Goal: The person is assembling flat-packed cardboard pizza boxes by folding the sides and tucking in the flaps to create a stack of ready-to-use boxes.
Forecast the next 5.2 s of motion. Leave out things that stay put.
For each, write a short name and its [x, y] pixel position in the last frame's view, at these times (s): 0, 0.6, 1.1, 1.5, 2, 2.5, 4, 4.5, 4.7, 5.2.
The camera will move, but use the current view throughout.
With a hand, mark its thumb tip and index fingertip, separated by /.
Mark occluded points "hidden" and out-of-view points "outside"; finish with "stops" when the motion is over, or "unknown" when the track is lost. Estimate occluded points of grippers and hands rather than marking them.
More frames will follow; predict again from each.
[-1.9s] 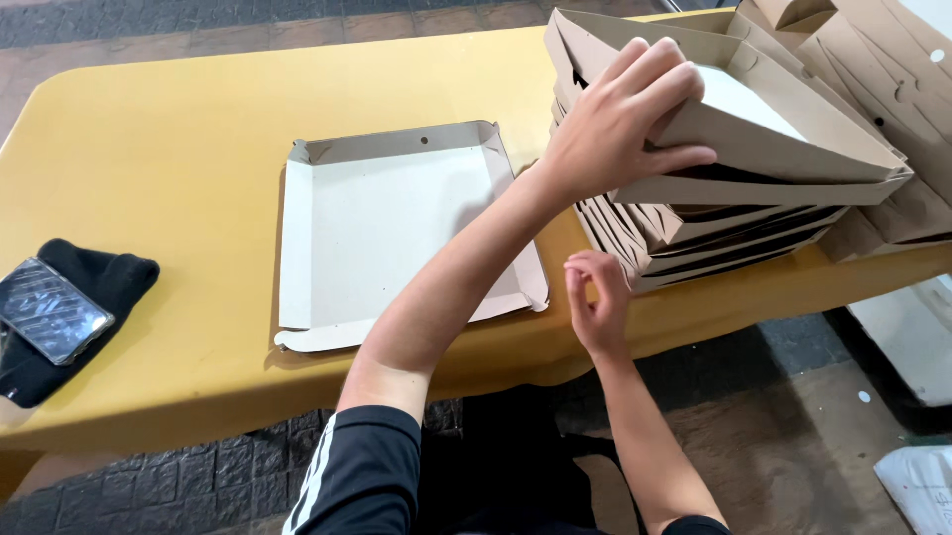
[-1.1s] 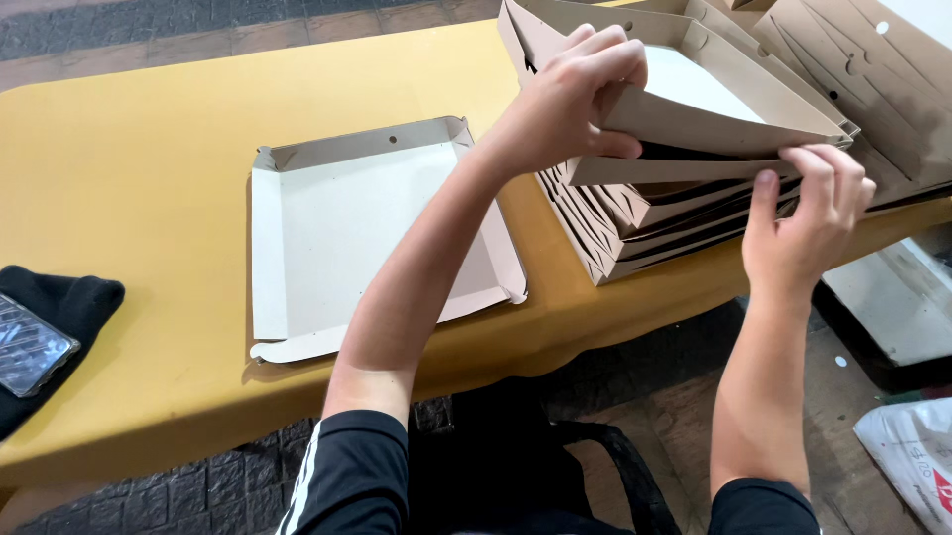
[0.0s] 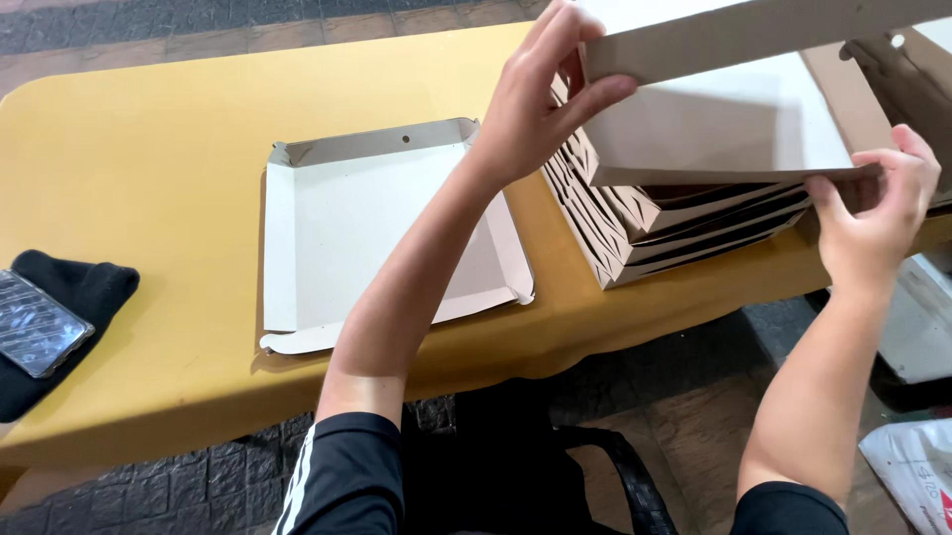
cardboard pizza box tray: [744, 22] [589, 84] [405, 167] [400, 233] [395, 227] [396, 220] [398, 230] [387, 233] [382, 247] [385, 244]
cardboard pizza box tray with notched sides: [721, 116] [605, 134] [409, 164] stops
left hand: [632, 83]/[598, 63] [417, 214]/[387, 208] [307, 324]/[278, 332] [326, 334]/[300, 338] [368, 318]/[362, 309] [497, 280]/[493, 275] [309, 289]/[303, 292] [270, 276]/[284, 273] [253, 278]/[271, 275] [261, 319]/[246, 300]
right hand: [811, 173]/[855, 163] [771, 179]/[835, 144] [559, 258]/[574, 229] [513, 293]/[518, 283] [510, 281]/[500, 275] [514, 263]/[519, 246] [321, 329]/[314, 314] [331, 341]/[314, 345] [344, 363]/[326, 371] [459, 329]/[452, 336]

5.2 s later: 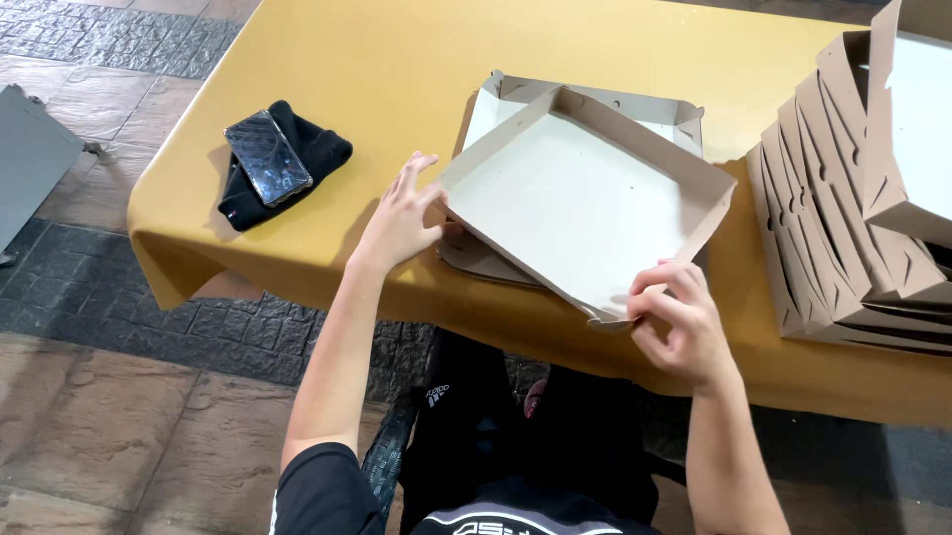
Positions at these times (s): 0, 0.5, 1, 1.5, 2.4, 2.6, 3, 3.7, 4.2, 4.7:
cardboard pizza box tray: [583, 204] [571, 186] [586, 189] [573, 178] [585, 177] [584, 180] [580, 182] stops
left hand: [443, 229]/[439, 208] [472, 271]/[454, 253] [503, 284]/[514, 292] [632, 289]/[641, 286] [672, 262]/[673, 254] [621, 246]/[623, 234] [467, 210]/[478, 214] [475, 214]/[471, 222] [513, 225]/[498, 207] [535, 259]/[509, 221]
right hand: [634, 315]/[627, 318] [699, 261]/[693, 239] [750, 228]/[748, 215] [687, 238]/[700, 212] [708, 264]/[714, 242] [721, 261]/[721, 240] [568, 250]/[566, 230] [491, 262]/[484, 248] [557, 245]/[556, 223] [630, 259]/[651, 235]

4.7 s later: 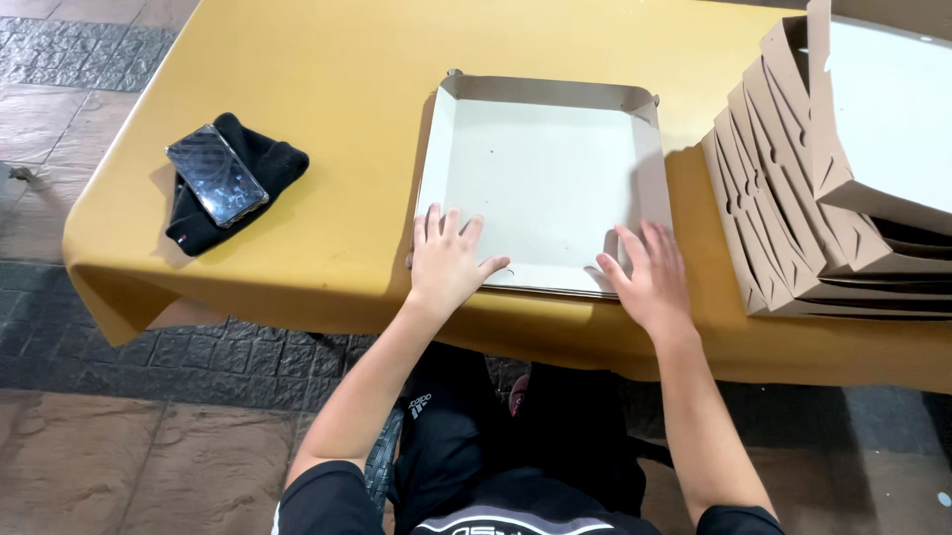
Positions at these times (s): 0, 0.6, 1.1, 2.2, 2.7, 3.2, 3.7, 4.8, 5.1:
cardboard pizza box tray: [541, 186] [550, 189] [560, 188] [560, 188] [560, 188] [560, 188] [560, 188] hidden hidden
cardboard pizza box tray with notched sides: [887, 111] [887, 111] [887, 111] outside outside [715, 127] [616, 184] [579, 183] [578, 182]
left hand: [506, 261]/[476, 224] [510, 262]/[481, 223] [506, 257]/[487, 226] [824, 210]/[839, 186] [714, 206]/[709, 185] [526, 234]/[515, 224] [475, 267]/[462, 261] [600, 285]/[606, 262] [646, 276]/[656, 257]
right hand: [599, 254]/[617, 228] [603, 262]/[620, 234] [625, 263]/[627, 254] [655, 268]/[668, 250] [655, 263]/[660, 260] [654, 264]/[659, 262] [664, 268]/[727, 243] [673, 262]/[673, 242] [666, 264]/[672, 246]

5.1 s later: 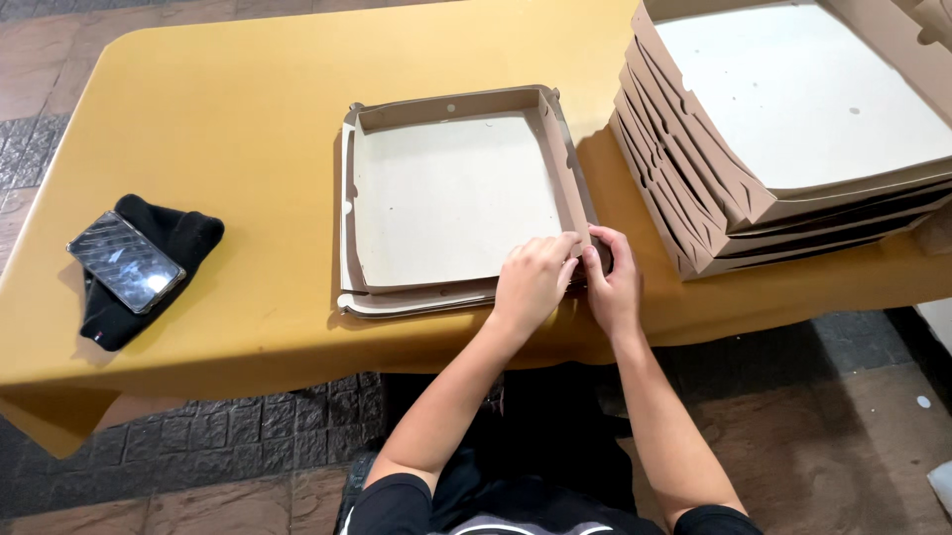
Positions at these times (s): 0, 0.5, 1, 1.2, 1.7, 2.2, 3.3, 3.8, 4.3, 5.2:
cardboard pizza box tray with notched sides: [461, 193] [460, 191] [463, 192] [464, 191] [457, 197] [459, 199] [460, 199] [462, 223] [464, 212] [455, 207]
left hand: [574, 263]/[579, 242] [571, 253]/[572, 239] [575, 259]/[566, 236] [527, 260]/[520, 241] [343, 268]/[361, 262] [366, 264]/[364, 262] [342, 238]/[355, 237] [349, 264]/[341, 248] [386, 296]/[351, 286] [484, 344]/[501, 300]
right hand: [587, 247]/[590, 228] [587, 248]/[587, 232] [600, 247]/[595, 231] [603, 248]/[597, 235] [455, 290]/[452, 271] [380, 300]/[374, 276] [405, 301]/[385, 296] [474, 336]/[453, 335] [577, 279]/[583, 256] [536, 281]/[550, 256]

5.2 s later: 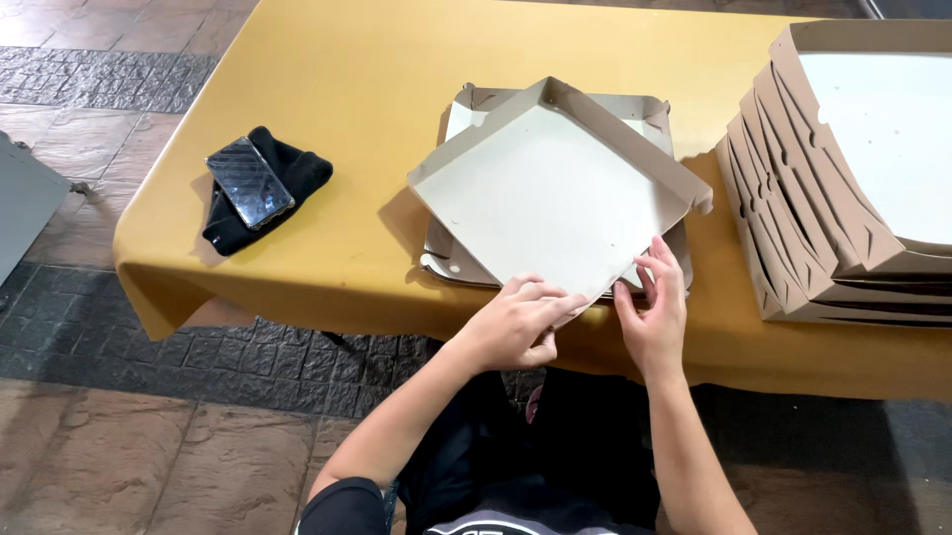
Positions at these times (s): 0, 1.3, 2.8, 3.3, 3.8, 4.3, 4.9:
cardboard pizza box tray with notched sides: [553, 196] [569, 169] [557, 181] stops
left hand: [554, 331]/[583, 292] [649, 272]/[647, 261] [434, 240]/[439, 244] [448, 224]/[455, 234] [453, 226]/[458, 231] [473, 251]/[468, 224] [505, 250]/[480, 211]
right hand: [620, 283]/[640, 261] [664, 268]/[680, 249] [454, 262]/[450, 243] [458, 254]/[457, 244] [456, 258]/[450, 246] [553, 235]/[556, 215] [603, 250]/[620, 228]

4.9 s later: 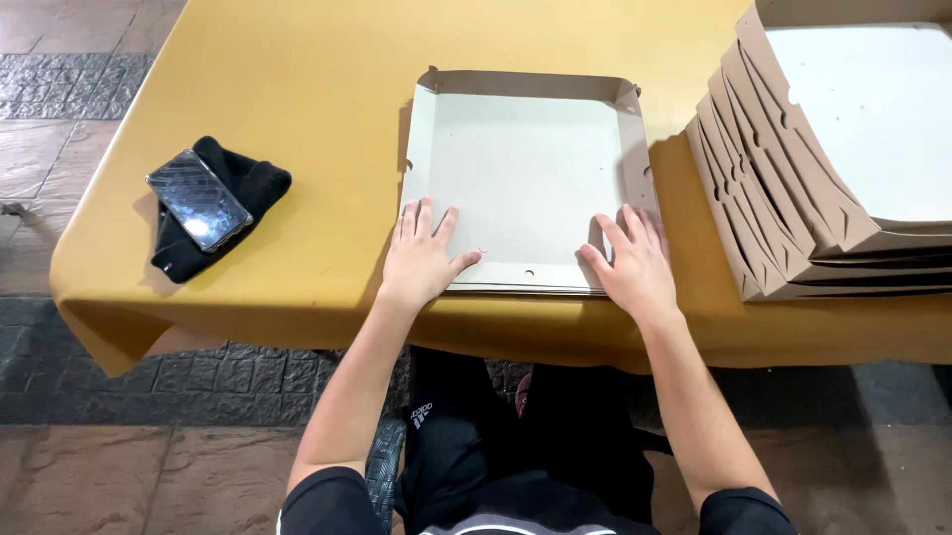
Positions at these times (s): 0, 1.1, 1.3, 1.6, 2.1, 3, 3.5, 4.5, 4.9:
cardboard pizza box tray with grease spots: [863, 116] [863, 116] [863, 116] [863, 116] [863, 116] outside outside [570, 174] [529, 190]
left hand: [482, 254]/[453, 213] [482, 254]/[456, 216] [478, 252]/[456, 219] [474, 250]/[457, 223] [573, 284]/[573, 255] [588, 298]/[591, 281] [586, 301]/[590, 281] [538, 303]/[542, 285] [563, 308]/[570, 294]
right hand: [583, 246]/[598, 220] [597, 247]/[607, 226] [609, 248]/[610, 235] [680, 257]/[686, 239] [884, 183]/[879, 187] [873, 139]/[853, 154] [875, 97]/[927, 80] [633, 221]/[645, 223] [600, 257]/[604, 254]

